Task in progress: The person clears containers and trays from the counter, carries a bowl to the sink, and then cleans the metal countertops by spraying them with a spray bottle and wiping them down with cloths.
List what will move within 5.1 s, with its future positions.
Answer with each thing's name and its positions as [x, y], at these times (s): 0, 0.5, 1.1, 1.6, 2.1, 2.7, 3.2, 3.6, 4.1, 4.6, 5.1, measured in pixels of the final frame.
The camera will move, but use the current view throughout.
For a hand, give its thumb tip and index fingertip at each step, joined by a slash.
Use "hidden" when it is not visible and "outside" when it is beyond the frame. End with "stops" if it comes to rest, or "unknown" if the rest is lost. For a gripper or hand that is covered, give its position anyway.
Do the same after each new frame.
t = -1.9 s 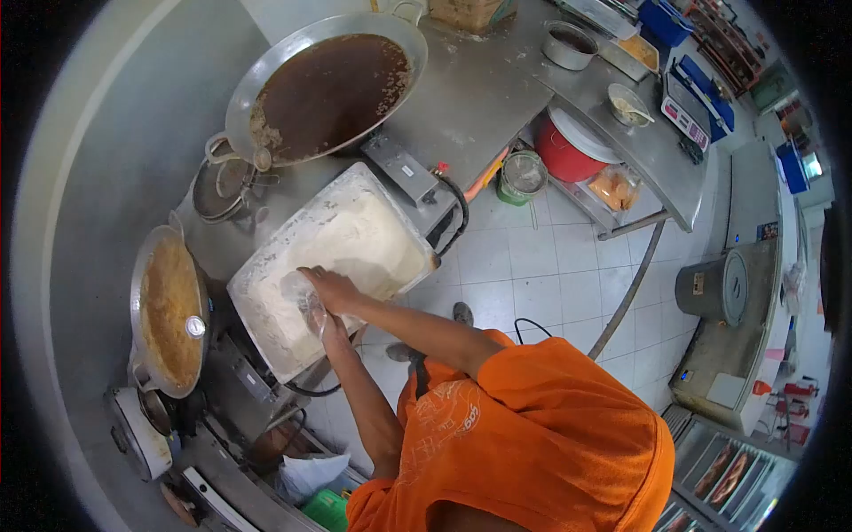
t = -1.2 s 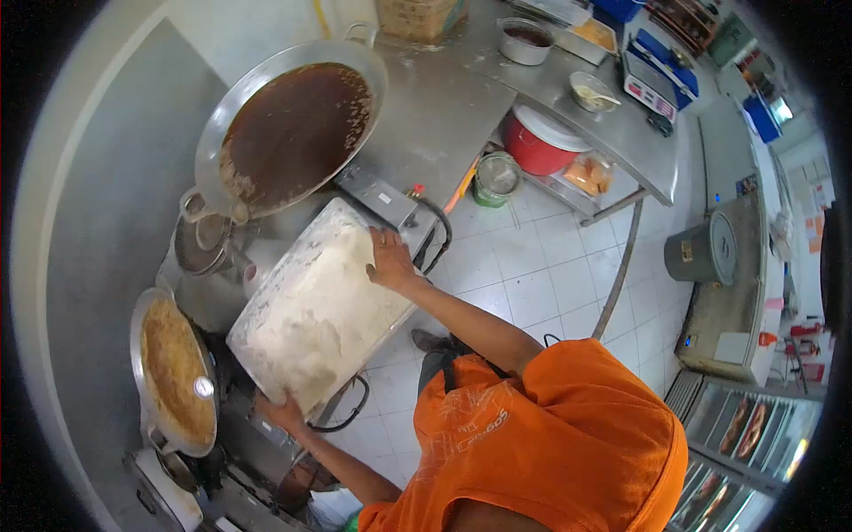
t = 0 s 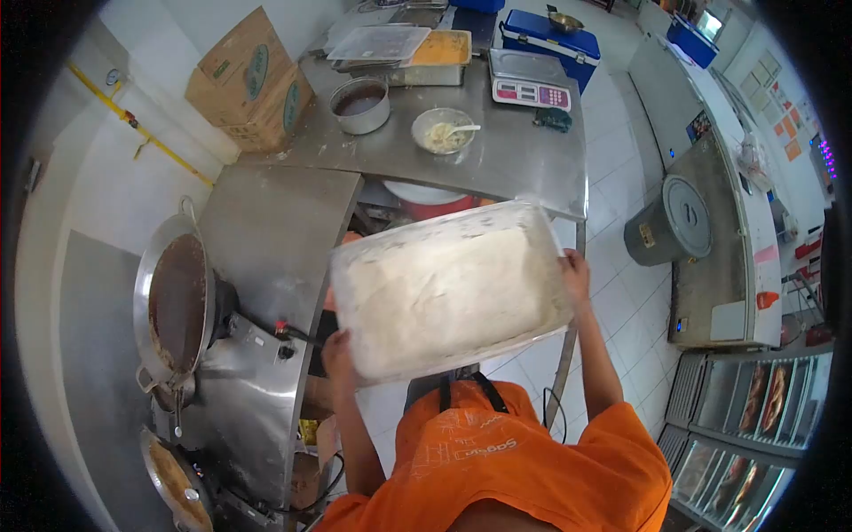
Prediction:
white plastic tub of flour: [450, 293] [531, 174] [522, 124] [489, 32] [489, 32] [489, 32] [489, 32] [489, 85] [337, 106] [279, 210] [278, 225]
clear plastic lid: [379, 44] [379, 44] [379, 44] [384, 43] [470, 28] [537, 76] [533, 144] [520, 118] [350, 112] [278, 211] [266, 208]
steel tray with orange crumbs: hidden [370, 62] [370, 62] [375, 51] [379, 47] stops
left hand: [344, 339]/[346, 337] [493, 238]/[481, 236] [441, 142]/[442, 144] [365, 65]/[365, 67] [373, 65]/[369, 70] [418, 61]/[413, 63] [503, 131]/[497, 133] [489, 104]/[486, 106] [288, 127]/[291, 130] [233, 251]/[236, 257] [232, 240]/[223, 242]
right hand: [559, 259]/[559, 251] [605, 159]/[612, 153] [555, 82]/[554, 76] [414, 44]/[417, 45] [506, 50]/[509, 51] [583, 106]/[586, 108] [581, 196]/[587, 201] [568, 169]/[579, 177] [420, 120]/[443, 122] [311, 187]/[318, 187] [520, 114]/[531, 112]

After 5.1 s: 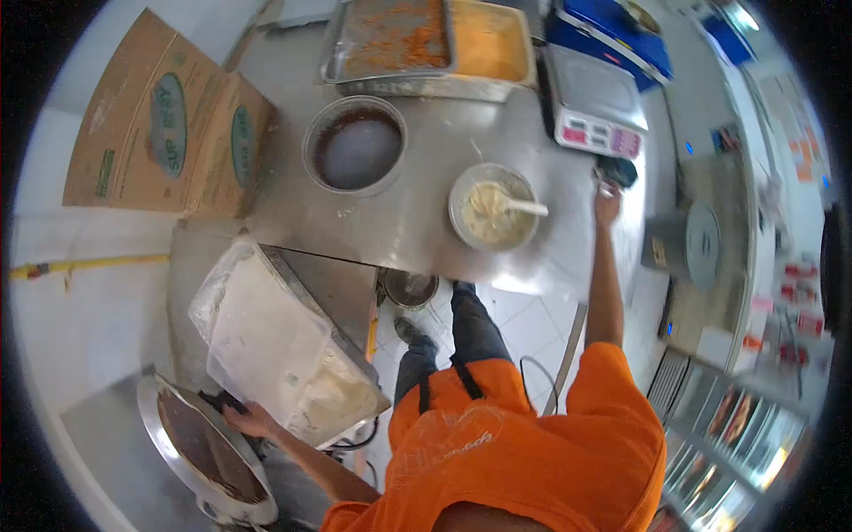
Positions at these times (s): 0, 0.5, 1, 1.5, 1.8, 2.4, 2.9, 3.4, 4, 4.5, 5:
round metal pot of dark liquid: [355, 146] [358, 138] [362, 246] [374, 306] [388, 322] [401, 328] [399, 331] [395, 333] [380, 300] [393, 194] [473, 165]
batter bowl with white spoon: [494, 207] [494, 207] [494, 207] [494, 207] [494, 207] [494, 207] [494, 207] [494, 207] [494, 207] [494, 207] [564, 219]
dark green cloth: [616, 172] [618, 174] [482, 128] [344, 187] [332, 157] [280, 115] [281, 209] [378, 230] [514, 135] [596, 195] [596, 195]
left hand: [243, 397]/[232, 397] [361, 182]/[362, 184] [377, 301]/[375, 297] [398, 360]/[388, 354] [410, 374]/[398, 369] [413, 374]/[401, 373] [411, 375]/[401, 372] [412, 376]/[402, 372] [390, 349]/[377, 342] [384, 242]/[378, 238] [448, 195]/[431, 188]
right hand: [594, 183]/[607, 179] [628, 168]/[634, 164] [480, 133]/[474, 109] [347, 202]/[326, 191] [335, 169]/[321, 157] [284, 136]/[278, 121] [290, 206]/[273, 207] [378, 235]/[358, 242] [514, 138]/[521, 118] [560, 186]/[558, 176] [589, 205]/[588, 194]

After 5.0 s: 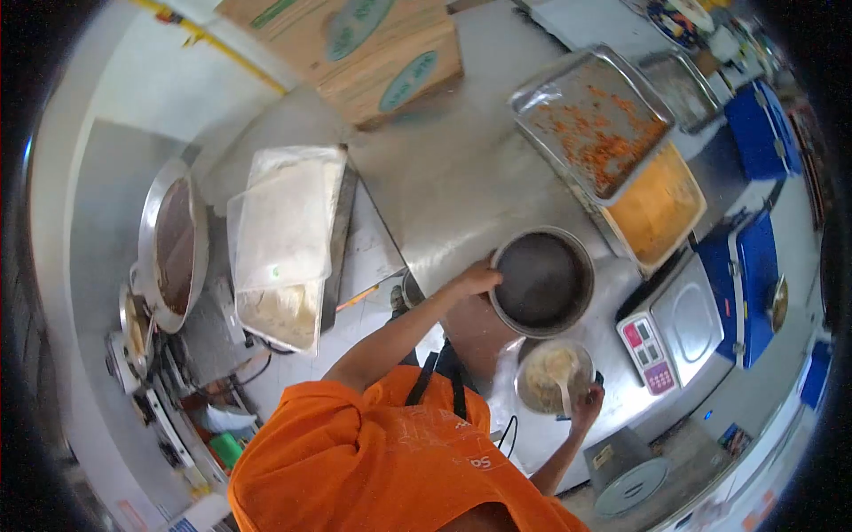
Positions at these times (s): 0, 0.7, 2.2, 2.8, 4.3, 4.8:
white plastic tub of flour: [290, 246] [294, 246] [352, 234] [347, 230] [439, 182] [439, 182]
clear plastic lid: [280, 226] [280, 226] [341, 233] [336, 233] [400, 179] [400, 179]
left hand: [501, 282]/[498, 260] [291, 293]/[289, 289] [276, 308]/[264, 297] [276, 305]/[262, 292] [563, 51]/[554, 73] [551, 57]/[547, 73]
right hand: [580, 390]/[588, 384] [309, 201]/[311, 189] [490, 164]/[497, 155] [430, 168]/[432, 157] [676, 245]/[679, 245] [689, 242]/[691, 239]

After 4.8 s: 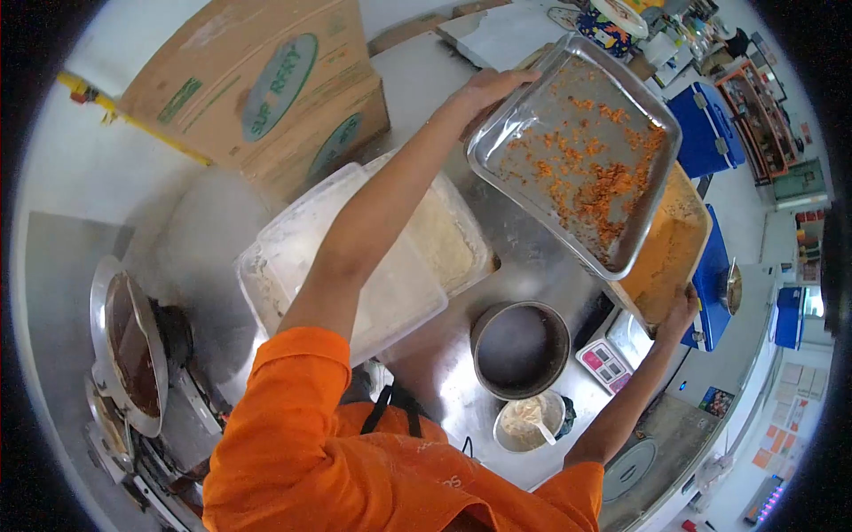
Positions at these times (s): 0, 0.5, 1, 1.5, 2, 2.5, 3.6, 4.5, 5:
white plastic tub of flour: [386, 255] [386, 255] hidden hidden hidden [314, 275] hidden hidden hidden
clear plastic lid: [346, 266] [346, 266] hidden hidden hidden [323, 271] hidden hidden hidden
steel tray with orange crumbs: [575, 154] [394, 219] [282, 304] [293, 294] [312, 269] [343, 189] hidden hidden hidden
tub of orange breading: [659, 253] [573, 259] [382, 247] [406, 221] [413, 185] [422, 128] hidden hidden hidden
left hand: [536, 77]/[523, 94] [260, 214]/[279, 208] [212, 349]/[223, 342] [241, 354]/[262, 341] [267, 336]/[292, 323] [262, 314]/[283, 295] [260, 526]/[260, 524] outside outside
right hand: [681, 283]/[681, 275] [637, 264]/[637, 247] [485, 218]/[482, 203] [492, 219]/[493, 215] [506, 189]/[512, 181] [539, 149]/[544, 138] [256, 458]/[257, 455] outside outside

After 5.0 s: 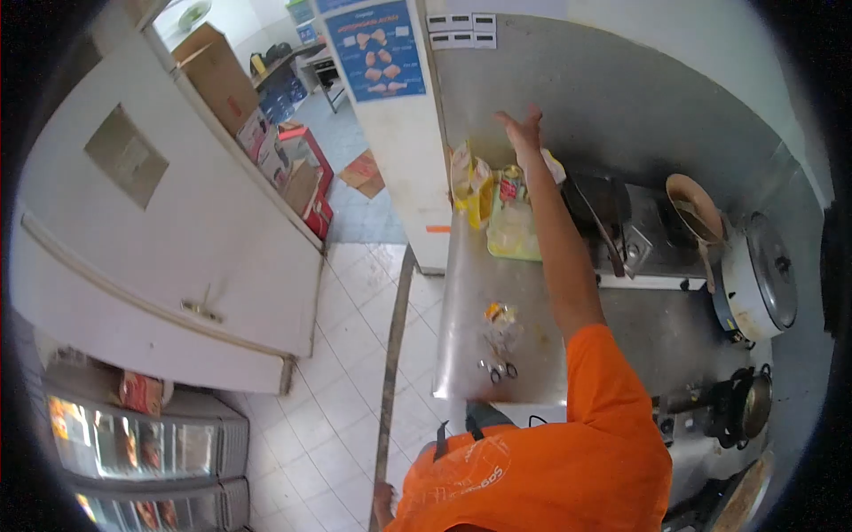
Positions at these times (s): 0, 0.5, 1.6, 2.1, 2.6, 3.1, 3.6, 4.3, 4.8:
black-handled scissors: [497, 364] [497, 364] [493, 363] [576, 301] [582, 264] [582, 264] hidden hidden hidden
yellow and clear wrapper: [499, 314] [499, 314] [499, 314] [499, 314] [498, 316] [510, 326] [501, 352] outside outside
small torn wrapper strip: hidden hidden [483, 367] [483, 367] [483, 367] [483, 367] [480, 357] outside hidden
left hand: [386, 476]/[382, 473] [350, 413]/[355, 416] [364, 317]/[368, 318] [364, 398]/[368, 395] [369, 395]/[374, 392] [447, 363]/[452, 352] [468, 367]/[469, 365] outside outside
right hand: [496, 114]/[531, 108] [478, 32]/[521, 48] [486, 373]/[512, 364] [567, 302]/[583, 289] [505, 319]/[512, 300] [508, 334]/[516, 329] [506, 359]/[508, 359] outside outside

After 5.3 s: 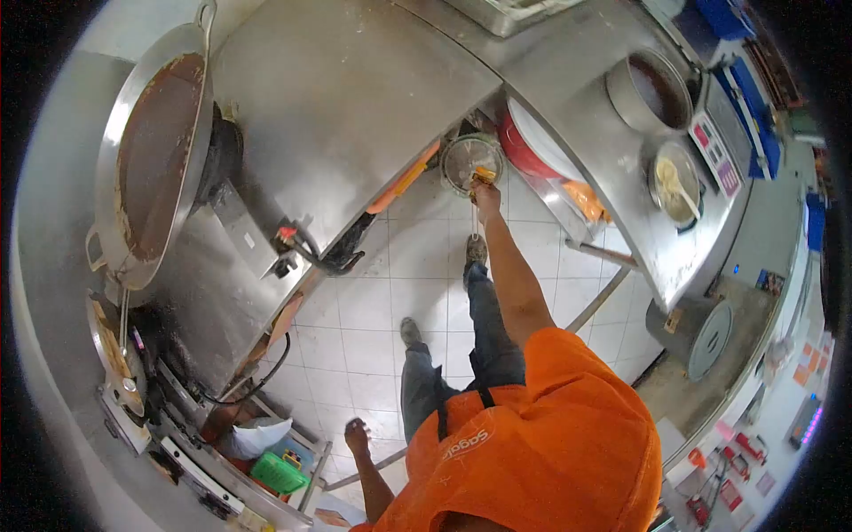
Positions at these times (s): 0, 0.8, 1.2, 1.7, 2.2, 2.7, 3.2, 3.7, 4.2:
round metal pot of dark liquid: [650, 92] [650, 92] [650, 92] [644, 106] [586, 264] [405, 479] outside outside outside
batter bowl with white spoon: [675, 184] [675, 184] [675, 189] [731, 175] [618, 268] [399, 480] outside outside outside
left hand: [357, 418]/[359, 417] [393, 375]/[392, 369] [589, 186]/[577, 176] [638, 125]/[622, 115] [578, 313]/[538, 299] [427, 499]/[420, 487] outside outside outside
right hand: [471, 180]/[474, 178] [671, 239]/[666, 232] [683, 224]/[683, 227] [747, 213]/[748, 210] [674, 271]/[677, 264] [400, 475]/[397, 465] [322, 503]/[322, 501] [320, 524]/[321, 521] outside

